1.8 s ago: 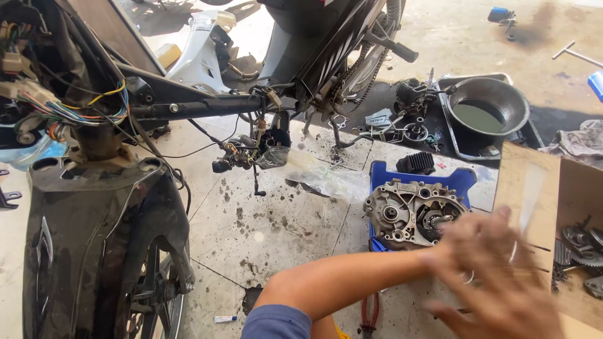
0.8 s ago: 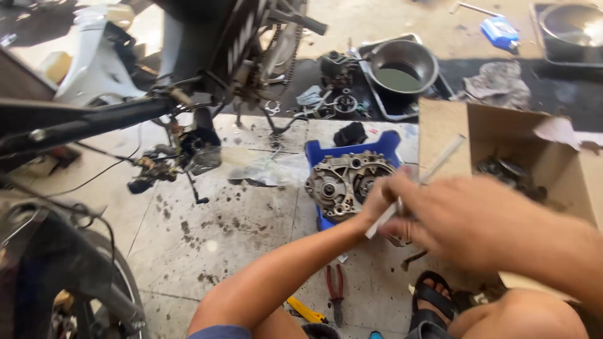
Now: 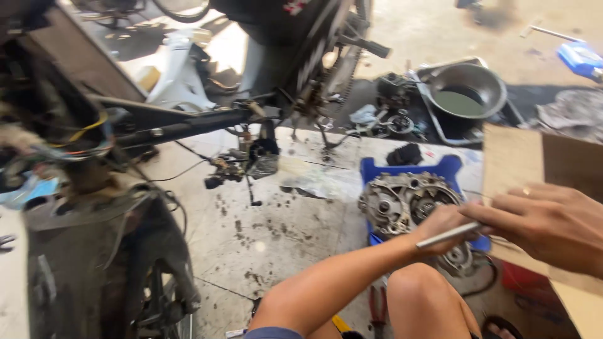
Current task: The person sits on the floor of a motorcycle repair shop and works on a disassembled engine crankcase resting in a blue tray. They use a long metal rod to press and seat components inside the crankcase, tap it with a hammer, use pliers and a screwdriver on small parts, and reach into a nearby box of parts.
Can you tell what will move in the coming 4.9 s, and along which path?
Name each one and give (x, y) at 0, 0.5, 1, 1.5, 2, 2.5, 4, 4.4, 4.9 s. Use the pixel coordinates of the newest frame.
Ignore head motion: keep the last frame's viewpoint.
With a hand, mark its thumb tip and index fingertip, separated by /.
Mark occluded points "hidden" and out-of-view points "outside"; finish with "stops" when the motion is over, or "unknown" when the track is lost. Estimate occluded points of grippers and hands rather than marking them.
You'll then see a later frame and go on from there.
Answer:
steel T-handle socket wrench: (469, 229) (473, 231) (473, 225) (452, 202) (461, 178) (458, 162) (478, 152) (484, 152) (479, 144)
left hand: (481, 232)/(480, 234) (473, 221)/(474, 238) (472, 214)/(471, 242) (458, 198)/(465, 218) (467, 159)/(456, 185) (462, 143)/(451, 167) (446, 182)/(441, 181) (449, 184)/(440, 186) (466, 173)/(469, 163)
right hand: (494, 235)/(468, 207) (489, 233)/(484, 218) (494, 221)/(496, 217) (475, 210)/(474, 186) (488, 168)/(477, 155) (486, 144)/(478, 145) (474, 162)/(465, 150) (481, 160)/(471, 149) (469, 147)/(480, 140)

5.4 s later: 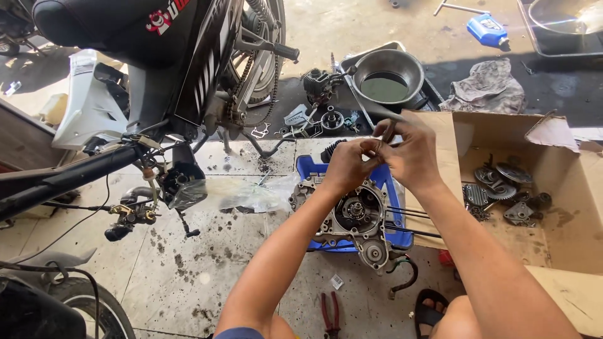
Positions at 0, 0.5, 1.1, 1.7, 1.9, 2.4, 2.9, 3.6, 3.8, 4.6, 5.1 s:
steel T-handle socket wrench: (389, 135) (379, 127) (381, 127) (387, 126) (390, 128) (388, 131) (392, 133) (385, 131) (387, 119) (391, 152) (391, 139)
left hand: (381, 156)/(376, 157) (378, 154)/(380, 147) (381, 150)/(383, 144) (383, 153)/(381, 156) (387, 155)/(385, 155) (388, 153)/(390, 146) (310, 161)/(302, 152) (311, 178)/(300, 176) (314, 176)/(303, 177) (318, 168)/(321, 175) (321, 169)/(324, 178)
right hand: (365, 141)/(376, 132) (372, 137)/(370, 119) (378, 138)/(371, 120) (369, 135)/(376, 126) (374, 143)/(382, 114) (398, 121)/(390, 111) (403, 108)/(402, 99) (389, 99)/(398, 102) (391, 91)/(401, 86) (397, 144)/(412, 125) (385, 128)/(420, 131)

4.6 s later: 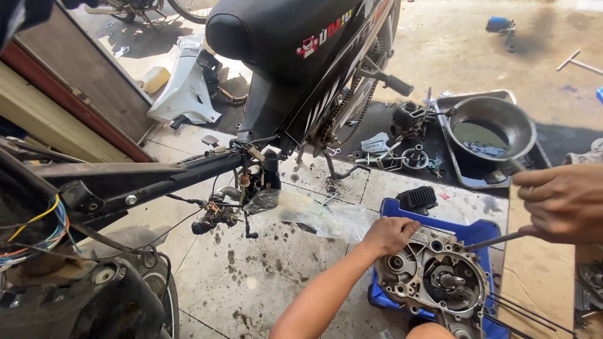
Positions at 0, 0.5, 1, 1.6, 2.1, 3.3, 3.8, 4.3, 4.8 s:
steel T-handle socket wrench: (516, 235) (534, 230) (500, 231) (480, 222) (479, 201) (489, 182) (484, 184) (474, 205) (497, 181)
left hand: (417, 223)/(412, 227) (419, 223)/(414, 230) (417, 231)/(437, 209) (444, 232)/(454, 224) (445, 228)/(452, 220) (494, 194)/(497, 191) (501, 204)/(504, 190) (492, 208)/(502, 199) (513, 203)/(514, 177)
right hand: (529, 230)/(553, 215) (530, 215)/(578, 233) (495, 217)/(545, 225) (484, 205)/(501, 211) (525, 178)/(505, 178) outside (490, 214)/(503, 209) (446, 215)/(459, 181) (491, 209)/(481, 146)

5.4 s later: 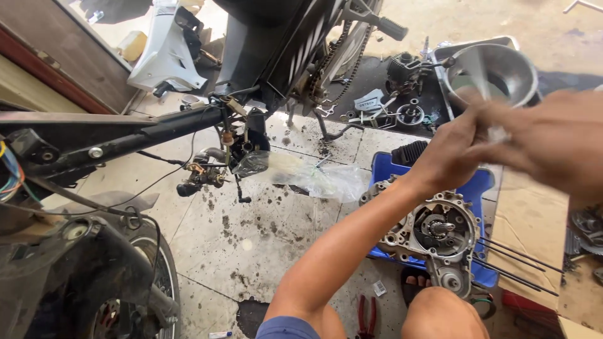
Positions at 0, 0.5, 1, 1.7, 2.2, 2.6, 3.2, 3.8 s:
steel T-handle socket wrench: (482, 108) (488, 136) (459, 149) (457, 153) (452, 157) (444, 153) (476, 165) (485, 168)
left hand: (492, 143)/(495, 140) (491, 142)/(491, 148) (412, 180)/(400, 180) (405, 180)/(393, 188) (402, 182)/(393, 188) (402, 180)/(395, 191) (455, 186)/(463, 173) (460, 187)/(462, 180)
right hand: (467, 149)/(462, 83) (526, 90)/(446, 80) (445, 137)/(482, 130) (458, 113)/(469, 135) (463, 105)/(473, 134) (468, 99)/(476, 135) (490, 107)/(509, 136) (481, 128)/(516, 144)

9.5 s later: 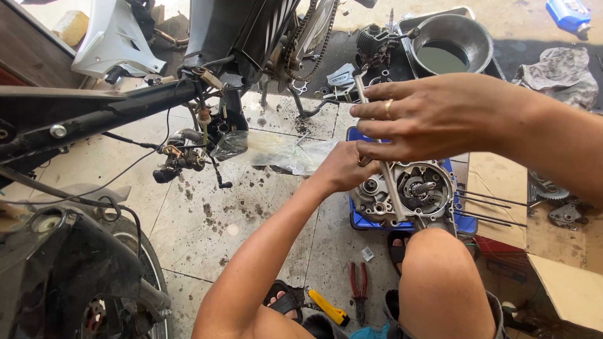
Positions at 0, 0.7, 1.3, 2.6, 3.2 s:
steel T-handle socket wrench: (375, 151) (367, 159) (395, 180) (404, 194) (507, 211)
left hand: (380, 165)/(362, 170) (405, 165)/(392, 174) (410, 189)/(398, 204) (429, 199)/(421, 209) (486, 209)/(486, 220)
right hand: (404, 134)/(371, 136) (359, 126)/(376, 134) (378, 166)/(407, 169) (372, 179)/(393, 184) (470, 194)/(519, 197)

